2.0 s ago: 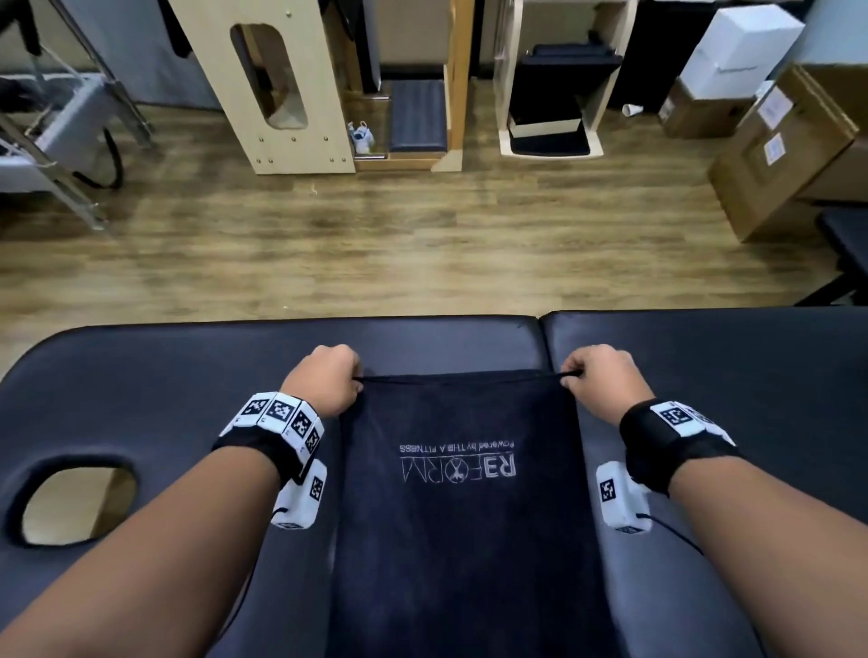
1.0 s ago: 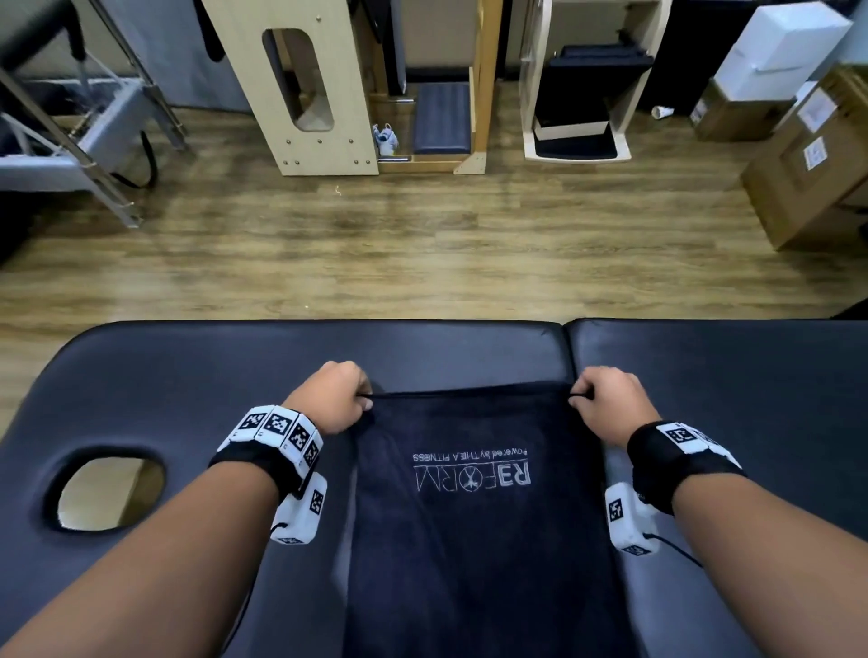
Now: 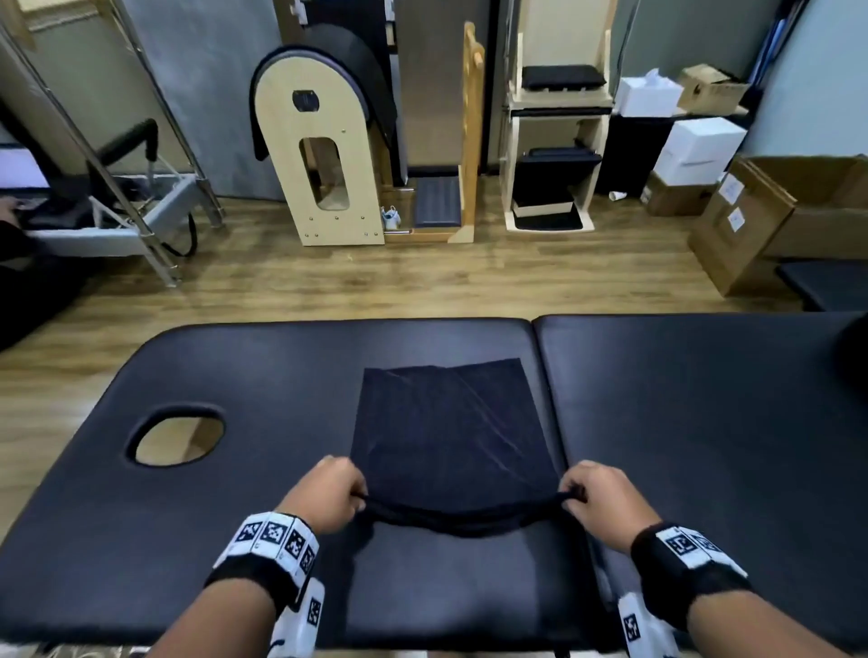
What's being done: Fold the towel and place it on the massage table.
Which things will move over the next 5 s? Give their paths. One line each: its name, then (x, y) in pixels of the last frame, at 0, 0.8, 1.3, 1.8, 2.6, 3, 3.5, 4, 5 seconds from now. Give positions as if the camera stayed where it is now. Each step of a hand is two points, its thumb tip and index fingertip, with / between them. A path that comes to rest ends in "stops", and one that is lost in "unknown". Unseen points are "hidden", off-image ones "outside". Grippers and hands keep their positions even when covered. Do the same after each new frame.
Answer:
dark navy towel with logo: (454, 448) (451, 530) (444, 514) (458, 486) (484, 474) (483, 469) (491, 422) (494, 419) (550, 512)
left hand: (356, 512)/(359, 509) (343, 495)/(346, 501) (355, 495)/(366, 489) (384, 508)/(378, 499) (425, 576)/(431, 538) (427, 549)/(434, 533) (455, 423)/(459, 416) (472, 426)/(458, 402) (521, 502)/(514, 499)
right hand: (570, 513)/(569, 512) (552, 483)/(545, 475) (533, 523)/(535, 509) (549, 426)/(536, 420) (503, 539)/(501, 522) (503, 591)/(498, 542) (531, 435)/(528, 422) (524, 418)/(529, 400) (589, 532)/(595, 528)

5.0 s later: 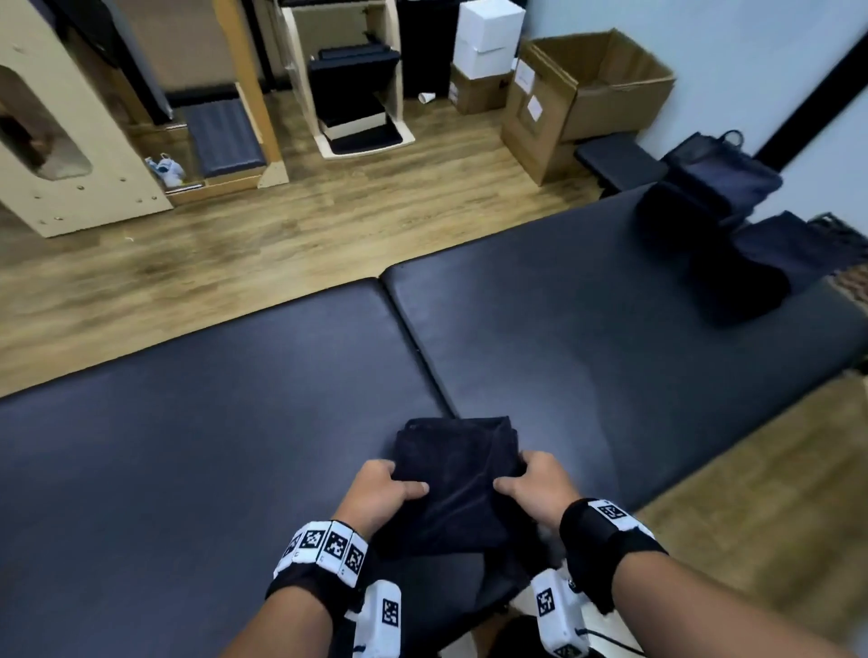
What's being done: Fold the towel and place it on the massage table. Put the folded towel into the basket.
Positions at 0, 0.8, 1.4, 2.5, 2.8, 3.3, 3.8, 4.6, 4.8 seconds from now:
dark navy towel with logo: (457, 484) (764, 477) (841, 369) (818, 244) (828, 241) outside outside (809, 281) (809, 280)
left hand: (427, 489)/(420, 486) (750, 456)/(738, 455) (830, 344)/(822, 345) (853, 225)/(820, 228) (859, 205)/(838, 225) outside outside (817, 264)/(807, 252) (811, 275)/(804, 257)
right hand: (497, 487)/(501, 479) (830, 494)/(822, 490) outside (850, 224)/(833, 219) (853, 226)/(850, 216) outside outside (816, 297)/(817, 298) (831, 291)/(834, 288)

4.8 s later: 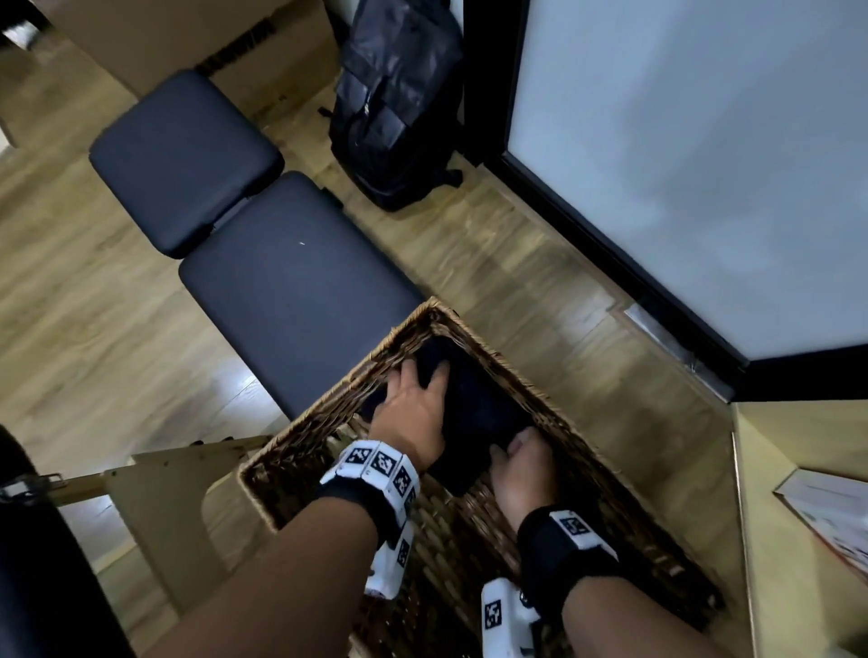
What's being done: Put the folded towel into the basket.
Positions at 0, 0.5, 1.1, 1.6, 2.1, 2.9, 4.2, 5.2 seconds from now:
dark navy towel with logo: (468, 410) (443, 405) stops
folded dark navy towel: outside outside outside outside outside outside (531, 539) (558, 513)
left hand: (434, 436)/(444, 365) (434, 475)/(425, 455) outside outside outside outside (462, 529)/(518, 492) (508, 499)/(510, 474)
right hand: (495, 448)/(500, 441) (465, 510)/(468, 483) outside outside outside outside (569, 608)/(567, 562) (532, 543)/(538, 529)

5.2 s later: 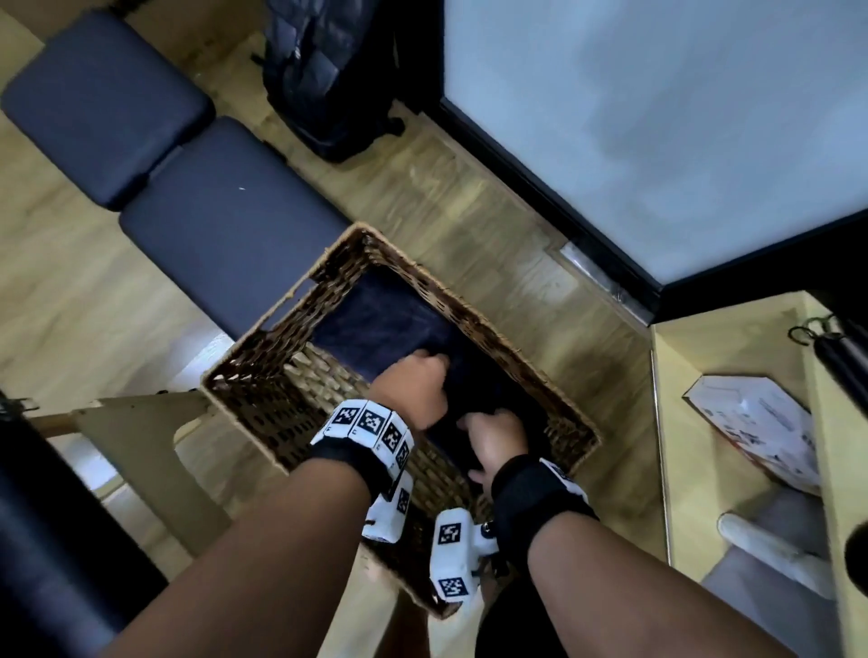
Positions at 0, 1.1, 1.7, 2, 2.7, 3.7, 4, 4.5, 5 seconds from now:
folded dark navy towel: (481, 400) (387, 493) stops
folded dark navy towel: hidden outside outside outside (394, 353) (405, 333) (376, 334) stops
folded dark navy towel: hidden hidden hidden outside outside outside outside (74, 606) (141, 593)
left hand: (436, 389)/(440, 373) outside outside outside (341, 324)/(345, 315) (366, 330)/(363, 321) (164, 449)/(160, 459) outside outside
right hand: (458, 422)/(466, 416) outside outside outside (419, 366)/(441, 363) (405, 366)/(413, 355) (299, 445)/(297, 460) outside outside

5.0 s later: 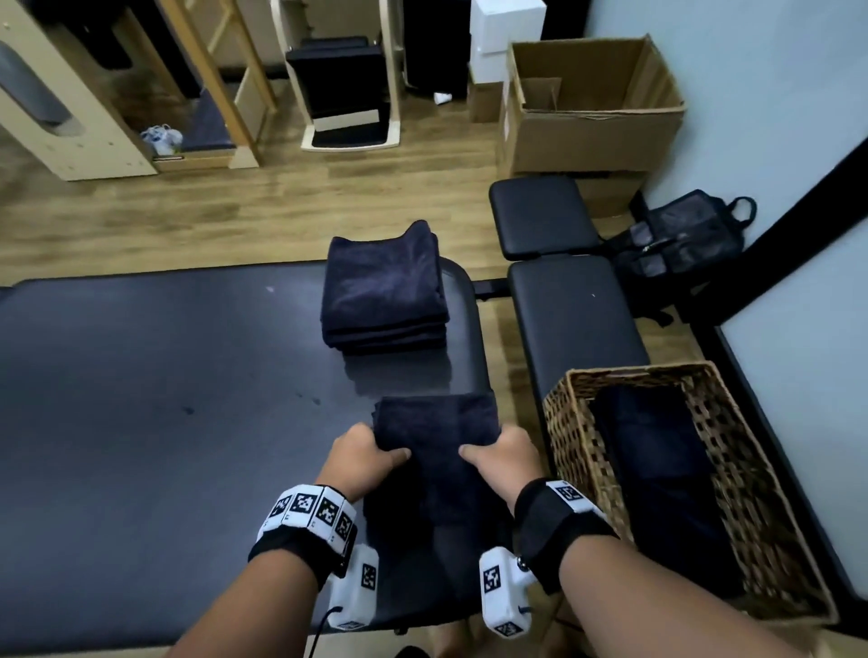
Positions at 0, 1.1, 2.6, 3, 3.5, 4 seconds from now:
folded dark navy towel: (434, 454) (678, 548) hidden hidden hidden hidden
left hand: (412, 453)/(392, 453) (698, 485)/(717, 501) (606, 367)/(592, 369) (402, 271)/(394, 272) (378, 289)/(346, 282) (381, 286)/(370, 287)
right hand: (460, 450)/(471, 446) (707, 570)/(697, 573) (648, 441)/(638, 438) (484, 294)/(480, 296) (403, 264)/(423, 269) (437, 268)/(432, 259)

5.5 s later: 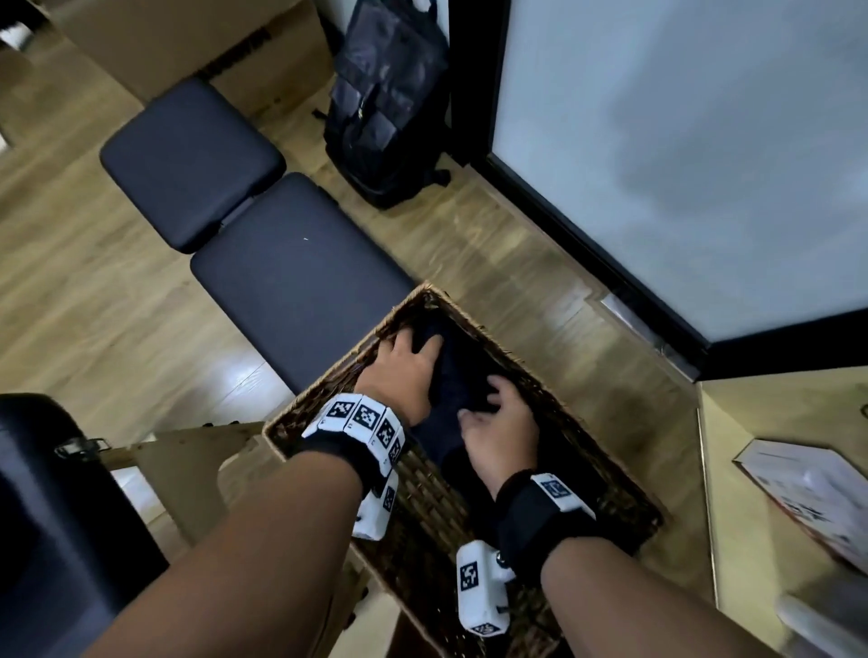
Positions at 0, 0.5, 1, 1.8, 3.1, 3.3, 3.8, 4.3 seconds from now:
folded dark navy towel: (454, 387) (451, 389) (426, 370) stops
folded dark navy towel: hidden hidden outside outside (458, 512) (518, 499) (563, 485) (532, 499)
left hand: (421, 402)/(432, 340) (404, 392)/(398, 379) (9, 538)/(11, 556) outside (424, 463)/(409, 435) (483, 464)/(477, 424) (516, 469)/(534, 425) (510, 470)/(507, 447)
right hand: (465, 414)/(482, 386) (450, 447)/(464, 424) (149, 472)/(155, 476) outside (487, 514)/(499, 495) (536, 529)/(549, 520) (561, 519)/(594, 496) (539, 488)/(551, 471)

